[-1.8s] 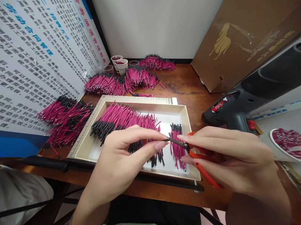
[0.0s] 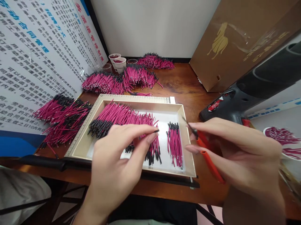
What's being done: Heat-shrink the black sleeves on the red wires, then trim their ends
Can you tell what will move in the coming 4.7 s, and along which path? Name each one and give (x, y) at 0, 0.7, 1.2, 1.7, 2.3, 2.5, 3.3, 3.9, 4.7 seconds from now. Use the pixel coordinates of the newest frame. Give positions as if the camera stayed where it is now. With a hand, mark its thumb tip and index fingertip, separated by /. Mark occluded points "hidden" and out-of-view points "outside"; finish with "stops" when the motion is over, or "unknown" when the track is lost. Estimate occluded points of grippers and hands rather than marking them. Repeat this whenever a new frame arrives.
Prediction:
orange-handled scissors: (201, 144) (207, 157) (200, 128) (194, 126) (194, 126) (195, 125) (180, 118) (181, 120) (201, 151)
clear plastic cup of black trimmings: (132, 63) (132, 63) (132, 63) (135, 58) (136, 48) (137, 56) (149, 147) (167, 152) (169, 155)
shallow cream tray of wires: (135, 134) (134, 118) (135, 113) stops
red wire with black sleeve: (156, 131) (150, 117) hidden hidden hidden hidden hidden hidden (143, 150)
left hand: (150, 136)/(157, 135) (146, 118)/(150, 116) (114, 30)/(111, 35) (135, 61)/(131, 60) (138, 45)/(133, 48) unknown
right hand: (181, 144)/(184, 129) (192, 147)/(197, 134) (187, 120)/(190, 113) (185, 123)/(186, 114) (184, 123)/(188, 114) (181, 121)/(187, 116) (170, 121)/(179, 110) (169, 119)/(178, 112) (186, 150)/(188, 142)

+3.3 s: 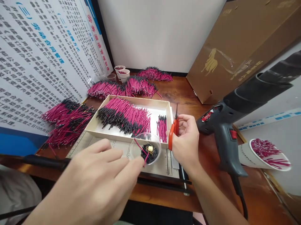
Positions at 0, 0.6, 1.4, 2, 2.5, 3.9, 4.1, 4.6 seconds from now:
orange-handled scissors: (175, 126) (176, 128) (191, 156) (190, 164) (189, 163) (189, 166) stops
clear plastic cup of black trimmings: (147, 150) (162, 156) stops
red wire with black sleeve: hidden hidden (141, 152) (156, 149) (166, 153) (165, 157) stops
left hand: (132, 165)/(138, 173) (144, 155)/(148, 161) (148, 151)/(150, 143) (152, 151)/(165, 148) (159, 153)/(170, 150) (164, 155)/(173, 154) (163, 155)/(171, 155) (164, 155)/(171, 156)
right hand: (166, 128)/(174, 119) (165, 127)/(174, 121) (179, 155)/(180, 147) (189, 161)/(183, 159) (187, 160)/(183, 158) (183, 165)/(176, 157) (183, 164)/(176, 159) (184, 164)/(180, 157)

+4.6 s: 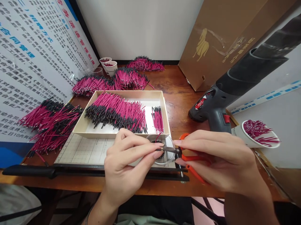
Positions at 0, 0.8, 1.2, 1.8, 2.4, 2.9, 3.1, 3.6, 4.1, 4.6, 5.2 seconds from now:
orange-handled scissors: (184, 155) (185, 154) (184, 156) (184, 156) (186, 155) (185, 155) (187, 154) (185, 156) (186, 154) (186, 155) (205, 158)
left hand: (157, 148)/(164, 148) (157, 148)/(163, 149) (157, 148)/(164, 148) (157, 149)/(165, 148) (158, 148)/(164, 149) (158, 146)/(163, 148) (157, 145)/(161, 146) (160, 145)/(163, 148) (159, 145)/(162, 148) (159, 152)/(166, 146) (157, 153)/(141, 172)
right hand: (179, 154)/(174, 148) (178, 154)/(175, 148) (179, 156)/(174, 148) (181, 156)/(175, 150) (181, 153)/(177, 149) (181, 153)/(174, 149) (183, 152)/(177, 149) (181, 155)/(177, 149) (181, 152)/(176, 147) (186, 152)/(176, 149) (201, 156)/(190, 152)

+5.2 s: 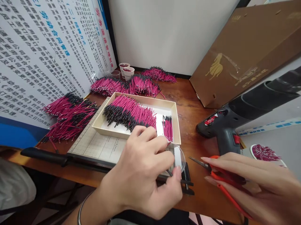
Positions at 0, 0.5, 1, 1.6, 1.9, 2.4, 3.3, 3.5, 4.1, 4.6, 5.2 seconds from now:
orange-handled scissors: (216, 173) (207, 167) (205, 165) (200, 168) (198, 169) (201, 168) (200, 168) (202, 168) (201, 165) (202, 169) (201, 161)
clear plastic cup of black trimmings: (175, 159) (175, 159) (175, 159) (175, 159) (175, 159) (175, 159) (175, 159) (175, 159) (175, 159) (175, 159) (172, 166)
left hand: (175, 160)/(158, 175) (125, 104)/(127, 110) (123, 105)/(132, 111) (135, 107)/(133, 110) (157, 117)/(158, 121) (159, 115)/(161, 118) (156, 120)/(159, 124) (168, 121)/(167, 123) (164, 126)/(157, 131) (161, 127)/(159, 133) (161, 138)/(161, 142)
right hand: (212, 171)/(203, 165) (201, 163)/(194, 159) (199, 165)/(195, 156) (195, 168)/(189, 162) (196, 166)/(187, 162) (199, 165)/(191, 160) (198, 167)/(192, 161) (200, 167)/(193, 160) (199, 163)/(188, 158) (200, 167)/(190, 164) (186, 163)/(191, 149)

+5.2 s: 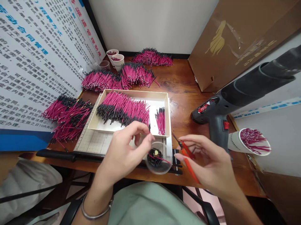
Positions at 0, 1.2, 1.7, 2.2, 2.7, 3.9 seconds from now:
orange-handled scissors: (185, 152) (182, 144) (174, 133) (172, 129) (181, 150) (183, 165)
clear plastic cup of black trimmings: (158, 158) (159, 147) stops
red wire with black sleeve: (150, 129) (148, 141) (129, 129) (130, 126) (140, 138) (160, 149)
left hand: (148, 135)/(149, 139) (142, 144)/(150, 143) (126, 132)/(132, 134) (127, 131)/(133, 130) (140, 141)/(148, 143) (154, 150)/(162, 149)
right hand: (173, 153)/(176, 142) (173, 141)/(175, 133) (167, 133)/(166, 123) (165, 128)/(166, 120) (170, 147)/(177, 136) (176, 165)/(181, 159)

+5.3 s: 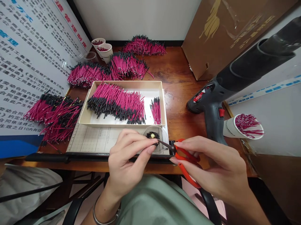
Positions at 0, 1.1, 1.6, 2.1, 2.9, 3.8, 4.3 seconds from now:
orange-handled scissors: (179, 154) (184, 151) (186, 152) (185, 150) (185, 148) (182, 148) (180, 150)
red wire with black sleeve: (155, 144) (138, 104) hidden hidden hidden hidden hidden
red wire with black sleeve: hidden hidden hidden hidden (154, 92) (157, 135) (157, 138)
left hand: (151, 143)/(159, 142) (135, 102)/(136, 107) (148, 101)/(148, 107) (147, 103)/(147, 113) (154, 95)/(154, 95) (153, 136)/(161, 136) (154, 138)/(161, 138)
right hand: (174, 155)/(175, 150) (177, 150)/(179, 145) (180, 151)/(182, 147) (178, 150)/(179, 145) (178, 147)/(180, 141) (176, 151)/(177, 142) (175, 151)/(175, 146)

